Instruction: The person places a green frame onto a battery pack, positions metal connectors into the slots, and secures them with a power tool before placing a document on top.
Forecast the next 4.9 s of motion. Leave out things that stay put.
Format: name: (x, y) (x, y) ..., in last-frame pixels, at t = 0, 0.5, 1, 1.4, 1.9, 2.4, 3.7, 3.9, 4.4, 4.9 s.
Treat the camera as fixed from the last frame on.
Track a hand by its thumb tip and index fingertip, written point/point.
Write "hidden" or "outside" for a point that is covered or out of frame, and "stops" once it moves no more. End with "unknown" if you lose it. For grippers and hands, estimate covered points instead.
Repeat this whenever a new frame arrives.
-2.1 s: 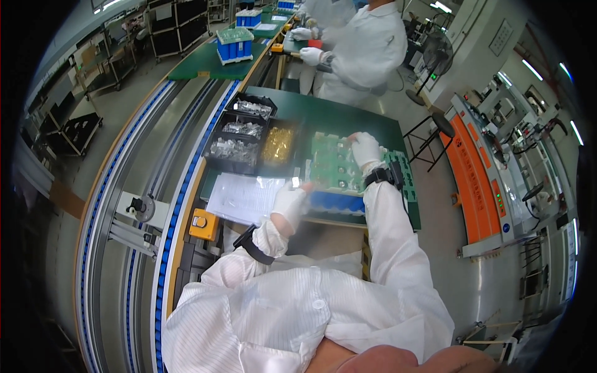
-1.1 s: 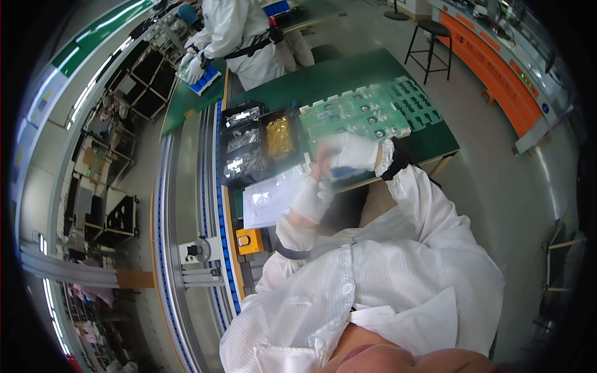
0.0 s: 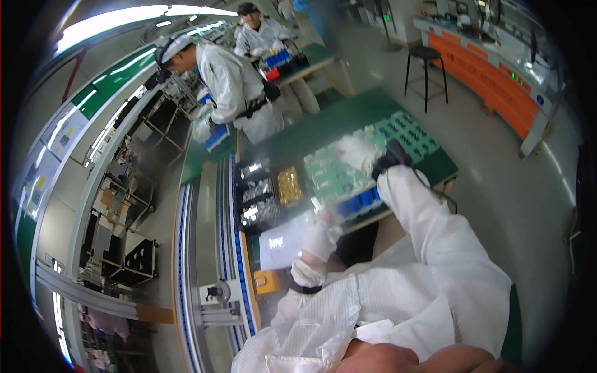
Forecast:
bunch of silver metal connectors: (319, 207) (362, 234) (352, 255) (357, 257) (358, 258) (357, 258) (344, 246) (344, 244) (330, 238) (333, 226)
silver metal connector: hidden hidden hidden hidden hidden hidden hidden hidden (344, 235) (351, 175)
left hand: (322, 213)/(330, 213) (362, 236)/(365, 243) (353, 258)/(356, 259) (355, 258)/(351, 253) (355, 260)/(354, 256) (353, 268)/(353, 259) (341, 241)/(340, 243) (342, 238)/(342, 241) (335, 236)/(337, 240) (335, 226)/(337, 222)
right hand: (340, 158)/(339, 156) (339, 162)/(338, 160) (339, 161)/(338, 157) (341, 156)/(340, 155) (341, 155)/(339, 151) (264, 65)/(263, 46) (351, 234)/(350, 231) (353, 233)/(352, 230) (348, 237)/(349, 237) (353, 180)/(353, 176)

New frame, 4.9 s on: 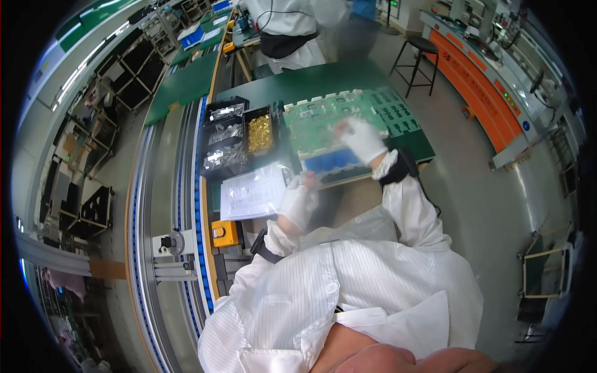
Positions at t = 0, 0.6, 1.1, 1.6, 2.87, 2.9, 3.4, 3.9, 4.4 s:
bunch of silver metal connectors: (307, 179) (312, 179) (309, 172) (319, 175) (325, 173) (325, 173) (326, 175) (318, 172) (319, 178)
silver metal connector: hidden hidden hidden (321, 176) (326, 168) (327, 169) (357, 102) (353, 102) (348, 115)
left hand: (310, 179)/(312, 175) (315, 180)/(316, 177) (310, 173)/(312, 174) (318, 176)/(320, 178) (330, 176)/(334, 172) (330, 177)/(334, 173) (328, 182)/(332, 170) (325, 176)/(328, 172) (322, 175)/(328, 173)
right hand: (337, 135)/(338, 131) (333, 125)/(331, 121) (321, 170)/(321, 163) (327, 173)/(328, 168) (335, 168)/(335, 163) (336, 168)/(336, 163) (361, 101)/(362, 100) (355, 106)/(358, 102) (341, 151)/(342, 149)

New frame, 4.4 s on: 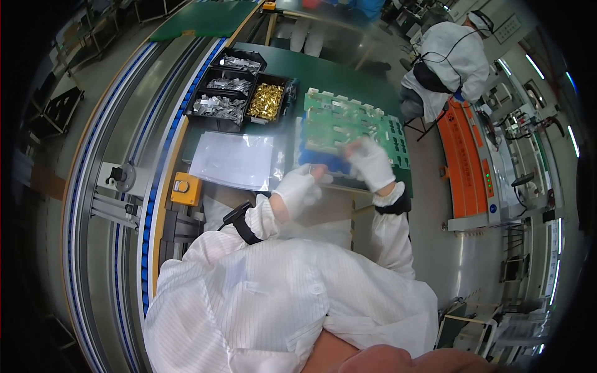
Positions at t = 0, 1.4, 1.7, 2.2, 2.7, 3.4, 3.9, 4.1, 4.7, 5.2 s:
bunch of silver metal strips: hidden hidden hidden hidden hidden hidden (241, 53) (234, 47) (226, 44) (267, 82)
silver metal connector: (371, 126) (370, 123) (371, 124) (371, 125) (371, 126) (370, 127) (369, 127) (369, 129) (387, 124) (424, 116)
left hand: (321, 169)/(324, 169) (243, 63)/(242, 60) (246, 69)/(241, 63) (244, 63)/(235, 60) (243, 63)/(240, 62) (246, 57)/(245, 58) (245, 52)/(240, 54) (239, 45)/(237, 46) (223, 36)/(228, 40) (266, 72)/(270, 83)
right hand: (348, 154)/(349, 153) (377, 134)/(379, 131) (377, 136)/(379, 134) (378, 137)/(379, 135) (378, 137)/(380, 135) (378, 137)/(380, 135) (378, 135)/(379, 134) (377, 134)/(378, 133) (435, 113)/(434, 102) (492, 129)/(494, 98)

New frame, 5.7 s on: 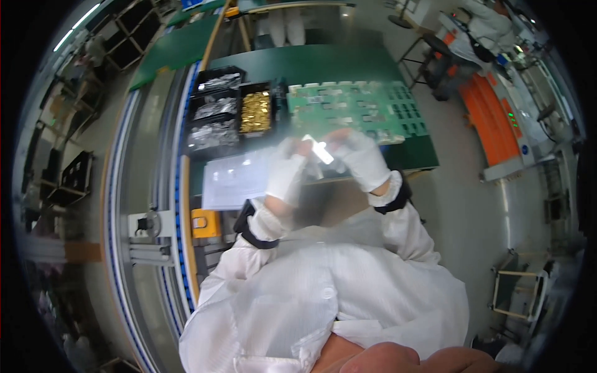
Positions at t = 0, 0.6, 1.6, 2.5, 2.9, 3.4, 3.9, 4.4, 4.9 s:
bunch of silver metal strips: (308, 147) (309, 156) (304, 156) (307, 158) (307, 161) (292, 163) (259, 166) (246, 176) (248, 190)
silver metal connector: (320, 151) (365, 86) (348, 85) (358, 91) (358, 91) (358, 91) (358, 91) (358, 91) hidden
silver metal connector: hidden hidden hidden (318, 153) (367, 126) (368, 119) (365, 118) (362, 118) (358, 118)
left hand: (302, 143)/(304, 151) (311, 155)/(315, 154) (303, 158)/(302, 154) (316, 167)/(313, 164) (318, 167)/(314, 162) (304, 168)/(303, 165) (268, 169)/(268, 167) (253, 174)/(254, 172) (257, 192)/(256, 188)
right hand: (325, 146)/(319, 142) (367, 86)/(368, 84) (356, 91)/(351, 89) (328, 167)/(328, 156) (368, 135)/(370, 131) (374, 127)/(376, 124) (375, 130)/(377, 127) (370, 132)/(365, 120) (346, 99)/(343, 90)

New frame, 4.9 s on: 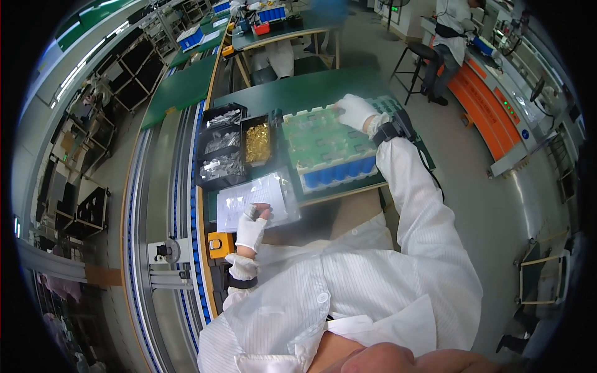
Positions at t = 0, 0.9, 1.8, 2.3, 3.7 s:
document in clear plastic sleeve: (257, 201) (256, 201) (299, 118) (302, 129) (302, 129)
left hand: (268, 210)/(267, 207) (267, 222)/(269, 217) (321, 144)/(316, 140) (273, 232)/(267, 214) (262, 215)/(263, 207)
right hand: (340, 119)/(336, 110) (337, 185)/(333, 182) (334, 217)/(330, 217) (350, 215)/(347, 217) (232, 170)/(235, 168)

